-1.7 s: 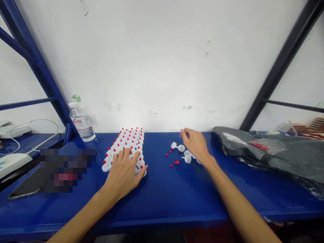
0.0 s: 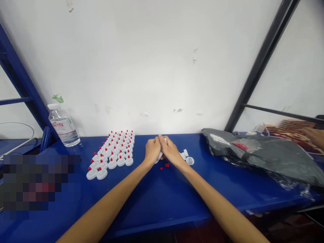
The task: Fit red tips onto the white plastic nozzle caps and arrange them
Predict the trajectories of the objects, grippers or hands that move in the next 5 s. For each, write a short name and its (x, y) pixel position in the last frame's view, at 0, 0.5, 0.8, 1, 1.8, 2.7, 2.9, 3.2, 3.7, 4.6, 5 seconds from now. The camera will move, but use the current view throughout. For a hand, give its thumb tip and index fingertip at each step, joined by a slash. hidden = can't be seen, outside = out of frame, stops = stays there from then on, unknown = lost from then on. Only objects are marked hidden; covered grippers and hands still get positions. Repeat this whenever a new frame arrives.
handful of white nozzle caps with red tips: (161, 150) (162, 148) (164, 148) (167, 148) (164, 160) (164, 160) (164, 160) (164, 160) (164, 160) hidden hidden
handful of white nozzle caps with red tips: (120, 159) (120, 159) (120, 159) (120, 159) (120, 159) (120, 159) (120, 159) (119, 160) (120, 162) (167, 138) (166, 137)
right hand: (160, 135)/(157, 142) (160, 141)/(164, 145) (159, 144)/(164, 146) (160, 147)/(164, 147) (164, 139)/(165, 145) (166, 137)/(166, 144) (165, 138)/(165, 146) (164, 138)/(165, 146) (163, 139)/(165, 147) (165, 132)/(165, 129) (162, 137)/(165, 130)

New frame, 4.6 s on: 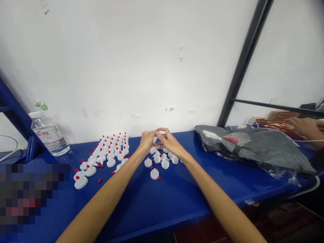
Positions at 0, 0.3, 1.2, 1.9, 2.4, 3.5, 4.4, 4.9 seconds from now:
handful of white nozzle caps with red tips: (156, 139) (157, 138) (160, 135) (156, 148) (162, 150) (162, 150) hidden hidden
white nozzle cap: (120, 167) (120, 167) (120, 167) (120, 167) (120, 167) (120, 167) (119, 171) (142, 148)
left hand: (159, 130)/(157, 137) (158, 129)/(154, 137) (155, 130)/(153, 138) (147, 130)/(143, 137) (151, 132)/(147, 137) (153, 143)/(157, 135) (122, 173)/(130, 165) (146, 150)/(150, 146)
right hand: (156, 133)/(157, 130) (153, 138)/(157, 131) (157, 139)/(159, 133) (158, 147)/(159, 143) (163, 145)/(166, 144) (170, 135)/(172, 140) (169, 132)/(169, 138) (167, 132)/(166, 139)

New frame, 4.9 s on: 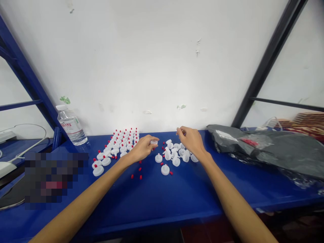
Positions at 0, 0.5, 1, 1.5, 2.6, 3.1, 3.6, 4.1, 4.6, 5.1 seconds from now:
white nozzle cap: (154, 143) (160, 150) (159, 151) (159, 151) (159, 151) hidden hidden hidden hidden hidden
handful of white nozzle caps with red tips: (101, 165) (101, 165) (100, 162) (100, 159) (132, 140) (167, 140) (164, 141) (165, 139) (164, 139) (166, 141)
left hand: (157, 146)/(161, 142) (161, 149)/(164, 141) (116, 150)/(109, 146) (107, 157)/(104, 159) (133, 131)/(127, 143) (163, 131)/(162, 138) (161, 132)/(160, 139) (159, 127)/(162, 137) (158, 129)/(162, 138) (157, 130)/(163, 137)
right hand: (178, 129)/(177, 136) (178, 130)/(177, 137) (177, 131)/(176, 137) (176, 132)/(176, 138) (173, 127)/(171, 132) (169, 130)/(170, 146) (171, 132)/(170, 135) (161, 135)/(161, 131) (161, 134)/(161, 131) (163, 132)/(162, 132)

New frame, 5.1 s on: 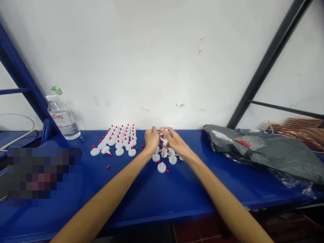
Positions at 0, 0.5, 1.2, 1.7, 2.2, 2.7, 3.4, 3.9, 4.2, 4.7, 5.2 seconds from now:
handful of white nozzle caps with red tips: (164, 139) (168, 138) (171, 136) (180, 132) (184, 143) (184, 143) (184, 143) (184, 143) (184, 143) hidden hidden
handful of white nozzle caps with red tips: (126, 148) (126, 148) (126, 148) (126, 148) (126, 148) (128, 147) (130, 145) (131, 144) (131, 143) (143, 128) (170, 126)
left hand: (155, 127)/(161, 134) (167, 126)/(167, 140) (169, 128)/(170, 138) (167, 132)/(167, 140) (168, 138)/(168, 143) (153, 137)/(149, 134) (135, 140)/(133, 141) (136, 138)/(133, 142) (137, 136)/(133, 141) (146, 117)/(143, 124) (168, 124)/(169, 133)
right hand: (161, 129)/(160, 130) (167, 127)/(165, 128) (169, 123)/(167, 127) (177, 123)/(176, 126) (179, 137)/(184, 139) (186, 131)/(190, 135) (183, 131)/(186, 135) (182, 132)/(185, 136) (183, 131)/(185, 135) (185, 119)/(179, 125) (166, 126)/(168, 121)

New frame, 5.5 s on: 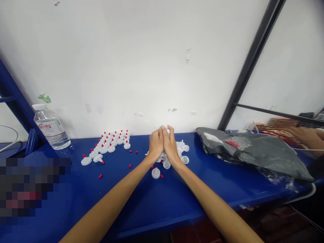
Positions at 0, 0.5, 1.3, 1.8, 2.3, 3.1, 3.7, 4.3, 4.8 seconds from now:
handful of white nozzle caps with red tips: (165, 133) (167, 136) (170, 138) (166, 139) (162, 151) (162, 151) (162, 151) hidden hidden
left hand: (163, 129)/(165, 139) (158, 128)/(161, 140) (153, 130)/(154, 137) (151, 131)/(152, 137) (150, 130)/(151, 137) (157, 135)/(156, 140) (162, 137)/(166, 142) (167, 141)/(170, 137) (115, 144)/(110, 136)
right hand: (165, 129)/(164, 126) (169, 130)/(168, 128) (171, 128)/(170, 128) (165, 138)/(167, 137) (160, 140)/(163, 141) (166, 138)/(168, 143) (180, 126)/(177, 135) (176, 127)/(174, 136) (175, 128)/(173, 138)

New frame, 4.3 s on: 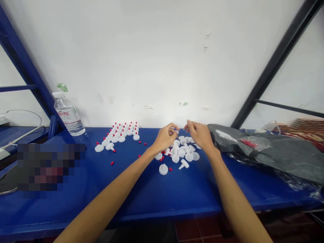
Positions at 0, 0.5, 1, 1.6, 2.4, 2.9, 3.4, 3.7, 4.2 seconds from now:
handful of white nozzle caps with red tips: (105, 145) (107, 141) (109, 138) (108, 138) (175, 127) (178, 129) (180, 128) (178, 128) (187, 125)
left hand: (177, 134)/(180, 131) (126, 133)/(121, 126) (116, 136)/(113, 137) (117, 134)/(111, 144) (176, 122)/(174, 129) (176, 124)/(176, 130) (174, 122)/(175, 132) (174, 122)/(172, 132) unknown
right hand: (188, 121)/(184, 130) (186, 122)/(184, 132) (183, 124)/(182, 134) (182, 125)/(180, 135) (173, 123)/(172, 119) (176, 123)/(174, 123) (176, 124)/(176, 126) (174, 124)/(175, 126) (181, 123)/(182, 122)

